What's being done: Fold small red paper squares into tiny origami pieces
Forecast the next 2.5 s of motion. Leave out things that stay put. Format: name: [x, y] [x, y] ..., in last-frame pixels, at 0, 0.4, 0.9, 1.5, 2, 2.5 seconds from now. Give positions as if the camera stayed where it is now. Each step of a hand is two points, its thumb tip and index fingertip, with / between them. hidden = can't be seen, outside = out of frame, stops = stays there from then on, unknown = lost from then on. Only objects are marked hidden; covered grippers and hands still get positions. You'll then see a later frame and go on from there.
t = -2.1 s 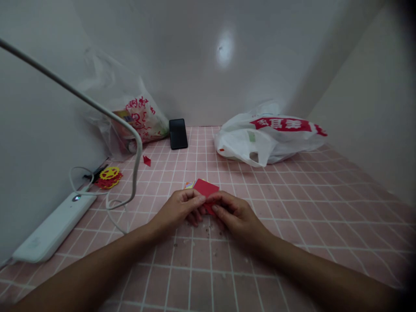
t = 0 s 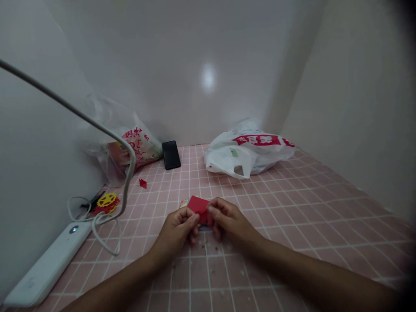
right hand: [207, 206]/[210, 215] [208, 207]/[214, 219] [210, 203]/[216, 214] [205, 217]/[210, 224] [203, 219]/[211, 226] [203, 221]/[213, 227]

